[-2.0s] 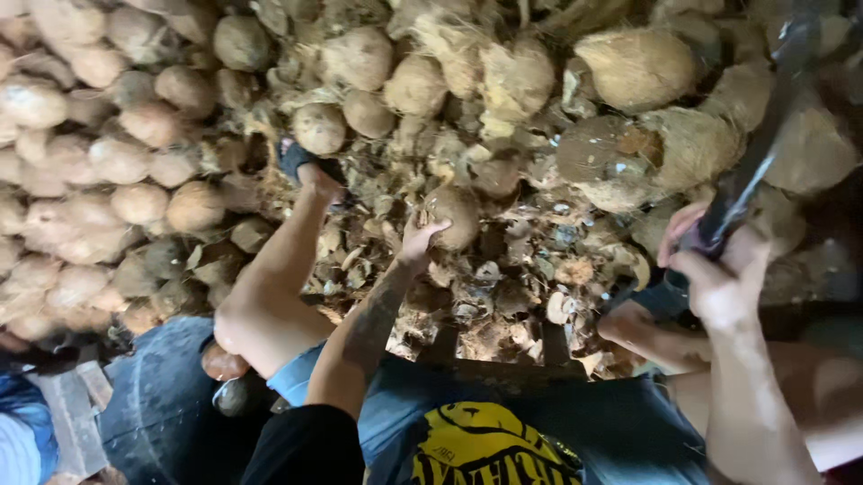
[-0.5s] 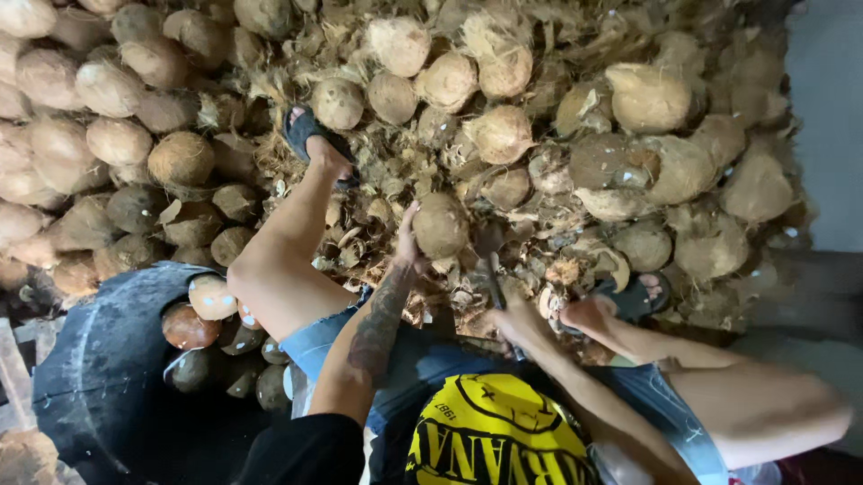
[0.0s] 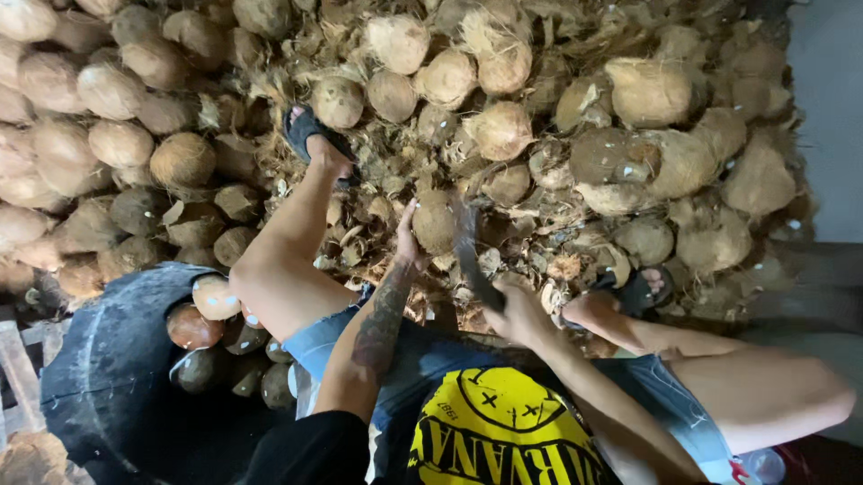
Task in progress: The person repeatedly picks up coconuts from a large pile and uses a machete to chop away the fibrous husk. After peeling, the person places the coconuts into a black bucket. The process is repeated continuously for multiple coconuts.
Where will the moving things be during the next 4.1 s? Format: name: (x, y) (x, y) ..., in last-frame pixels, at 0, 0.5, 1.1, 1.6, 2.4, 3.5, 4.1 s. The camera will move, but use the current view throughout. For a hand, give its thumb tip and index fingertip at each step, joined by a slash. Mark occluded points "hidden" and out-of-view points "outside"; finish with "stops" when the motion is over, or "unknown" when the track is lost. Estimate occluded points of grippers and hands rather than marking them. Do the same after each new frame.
machete: (469, 256) (611, 396) (564, 348) (603, 371) (505, 276) (498, 270) (491, 265)
left hand: (415, 196)/(434, 205) (412, 207)/(429, 208) (406, 202)/(427, 201) (407, 206)/(430, 203) (391, 207)/(417, 197) (409, 212)/(424, 206) (407, 205)/(423, 205)
right hand: (476, 321)/(488, 294) (493, 325)/(498, 322) (496, 317)/(503, 319) (492, 310)/(504, 315) (494, 319)/(513, 343) (499, 321)/(505, 332) (488, 319)/(506, 339)

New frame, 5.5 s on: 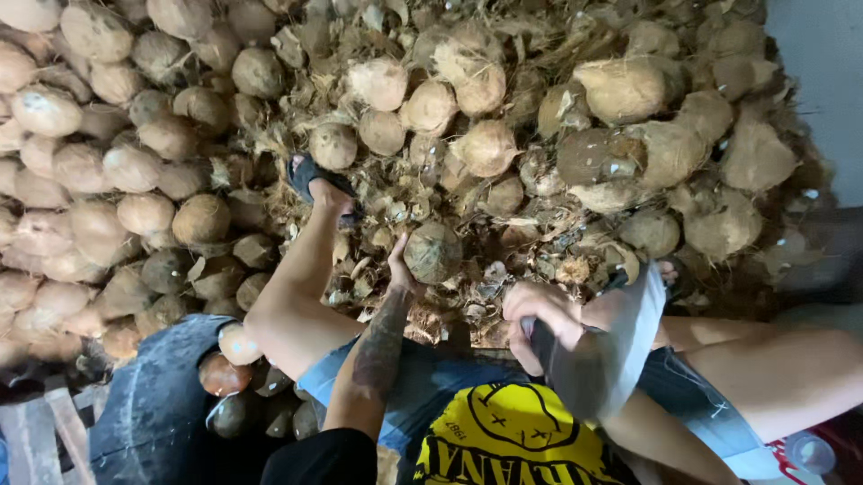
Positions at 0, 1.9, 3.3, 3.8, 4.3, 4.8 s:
machete: (604, 357) (499, 306) (502, 291) (627, 343) (586, 250) (508, 252)
smooth brown coconut: (433, 252) (437, 245) (436, 241) (434, 246) (425, 244) (429, 234)
left hand: (408, 235)/(432, 234) (417, 233)/(433, 226) (413, 230)/(433, 224) (406, 231)/(431, 229) (396, 224)/(419, 223) (382, 226)/(407, 214)
right hand: (503, 335)/(512, 326) (495, 331)/(505, 334) (485, 349)/(503, 319) (509, 314)/(507, 311) (516, 313)/(523, 311) (511, 320)/(515, 326)

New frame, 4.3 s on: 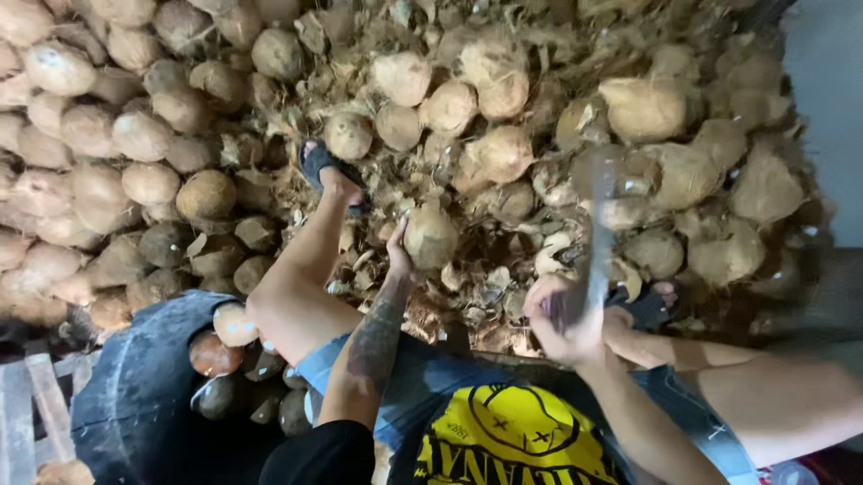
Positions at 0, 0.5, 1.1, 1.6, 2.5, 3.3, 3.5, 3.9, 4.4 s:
machete: (595, 256) (516, 251) (530, 266) (527, 278) (579, 342) (524, 295) (553, 215) (509, 298) (521, 316)
left hand: (406, 213)/(427, 215) (393, 213)/(417, 204) (414, 222)/(439, 219) (417, 224)/(439, 220) (419, 221)/(443, 227) (410, 223)/(426, 214) (421, 219)/(432, 214) (424, 230)/(431, 217) (416, 222)/(435, 220)
right hand: (519, 312)/(526, 311) (513, 318)/(517, 325) (516, 313)/(520, 335) (516, 311)/(520, 331) (510, 314)/(515, 311) (514, 330)/(518, 346) (519, 302)/(520, 315) (496, 333)/(508, 350) (510, 326)/(516, 328)

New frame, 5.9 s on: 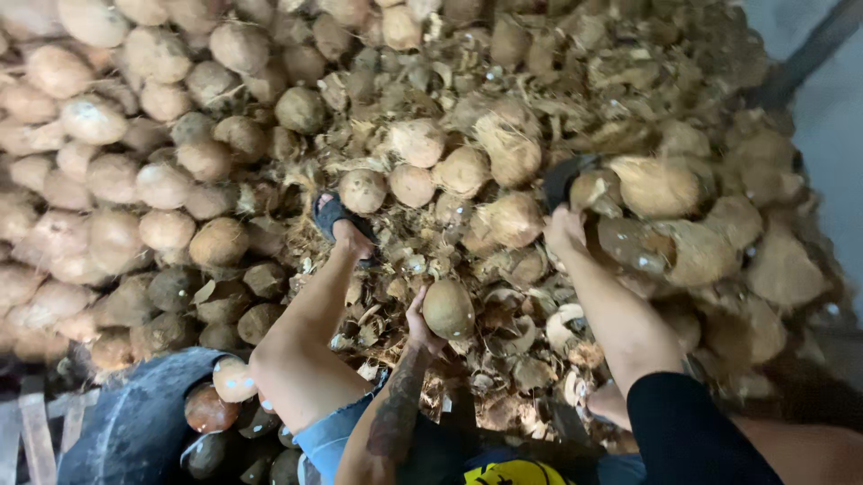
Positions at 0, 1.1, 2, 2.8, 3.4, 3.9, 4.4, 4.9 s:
machete: (561, 182) (500, 275) hidden (566, 191) (569, 193) (674, 269) (535, 395) (582, 310)
smooth brown coconut: (449, 310) (211, 426) (274, 434) stops
fibrous tan coconut: (514, 218) (514, 218) (514, 218) (514, 218) (514, 225) (477, 308) (462, 315) (490, 352)
left hand: (425, 284)/(449, 284) (132, 476)/(197, 418) (146, 457)/(227, 414) (476, 215)/(479, 236) (515, 213)/(509, 234) (447, 280)/(471, 279) (433, 293)/(459, 289) (459, 315)/(481, 314)
right hand: (543, 218)/(557, 216) (204, 402)/(229, 397) (226, 389)/(241, 377) (561, 257)/(575, 253) (551, 243)/(557, 247) (588, 352)/(601, 345) (522, 415)/(524, 421) (513, 359)/(528, 337)

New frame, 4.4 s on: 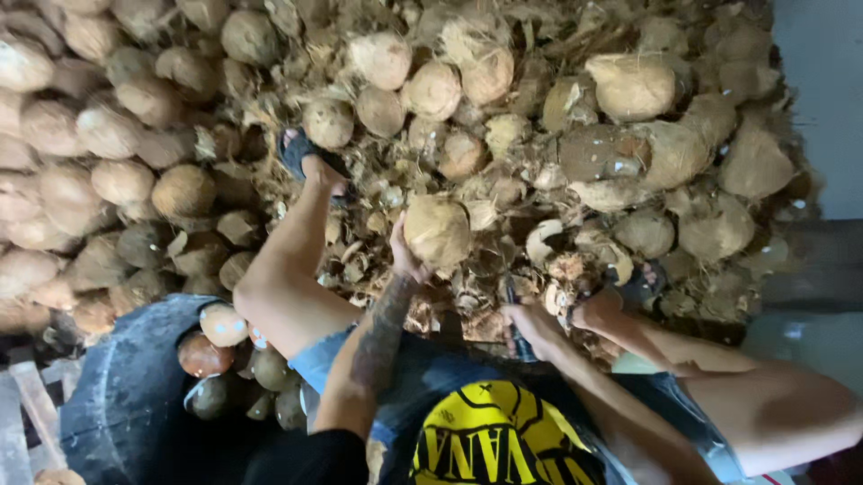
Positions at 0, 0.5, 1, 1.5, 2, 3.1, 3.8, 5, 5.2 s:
machete: (512, 299) (553, 208) (539, 197) (616, 145) (524, 226) (480, 281) (558, 311) (656, 336) (495, 304)
fibrous tan coconut: (437, 232) (466, 262) (467, 269) (457, 260) (437, 244) (437, 244) (437, 240) (425, 237) (421, 233)
left hand: (407, 213)/(434, 208) (435, 232)/(457, 231) (469, 261)/(484, 222) (421, 233)/(456, 232) (409, 218)/(434, 219) (421, 222)/(439, 223) (420, 219)/(439, 223) (395, 220)/(420, 216) (390, 221)/(419, 213)
right hand: (501, 319)/(504, 324) (489, 266)/(503, 243) (487, 271)/(499, 263) (547, 216)/(561, 201) (491, 276)/(503, 288) (482, 333)/(501, 369) (492, 331)/(497, 337) (520, 336)/(525, 342) (486, 324)/(496, 336)

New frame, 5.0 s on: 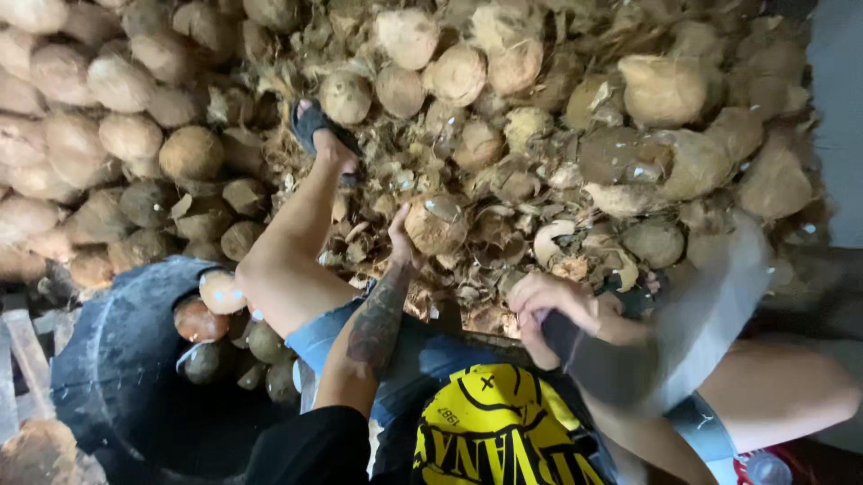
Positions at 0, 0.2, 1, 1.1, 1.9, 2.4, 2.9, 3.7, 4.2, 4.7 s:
machete: (667, 344) (501, 297) (532, 243) (564, 218) (493, 277) (476, 266) (483, 256) (522, 266) (525, 293) (484, 273)
left hand: (408, 203)/(434, 202) (403, 204)/(432, 199) (399, 206)/(422, 203) (402, 206)/(425, 204) (420, 209)/(437, 206) (422, 205)/(436, 200) (426, 198)/(448, 200) (390, 198)/(416, 189) (415, 205)/(429, 197) (415, 210)/(433, 208)
right hand: (528, 331)/(532, 338) (490, 316)/(499, 329) (512, 297)/(518, 311) (514, 301)/(521, 309) (482, 310)/(491, 320) (475, 334)/(485, 353) (493, 316)/(502, 328) (512, 302)/(510, 306) (511, 316)/(517, 333) (485, 319)/(503, 325)

